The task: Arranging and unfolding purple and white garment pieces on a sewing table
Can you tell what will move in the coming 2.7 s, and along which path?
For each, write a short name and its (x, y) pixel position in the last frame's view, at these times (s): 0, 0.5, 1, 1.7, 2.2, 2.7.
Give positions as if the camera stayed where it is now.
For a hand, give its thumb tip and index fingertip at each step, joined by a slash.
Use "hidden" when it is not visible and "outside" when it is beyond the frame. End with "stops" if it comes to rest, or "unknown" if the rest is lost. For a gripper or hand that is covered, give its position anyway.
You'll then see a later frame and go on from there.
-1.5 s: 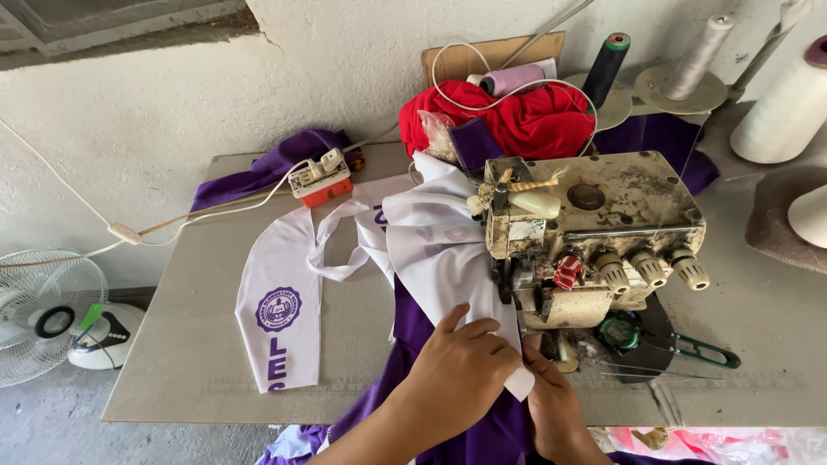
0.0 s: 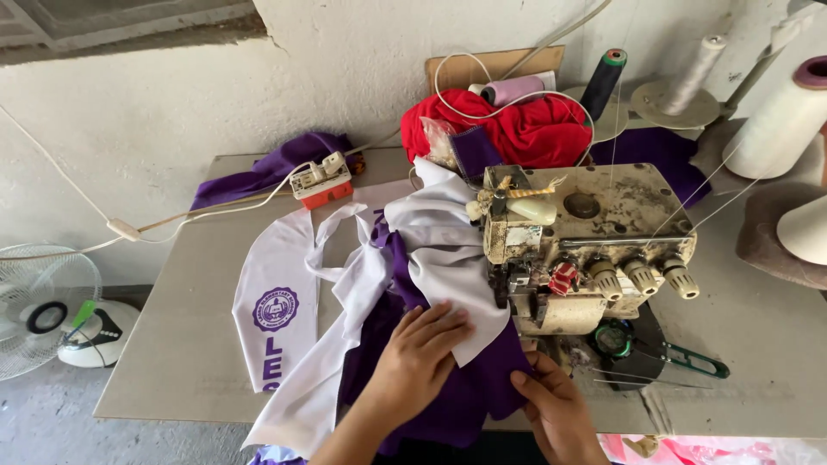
left hand: (452, 352)/(472, 329) (502, 370)/(497, 384) (493, 335)/(491, 345) (496, 340)/(499, 339) (493, 346)/(502, 318) (514, 336)/(481, 294)
right hand: (516, 373)/(512, 367) (498, 387)/(493, 378) (477, 359)/(469, 360) (475, 378)/(487, 389) (492, 378)/(479, 371) (501, 386)/(482, 371)

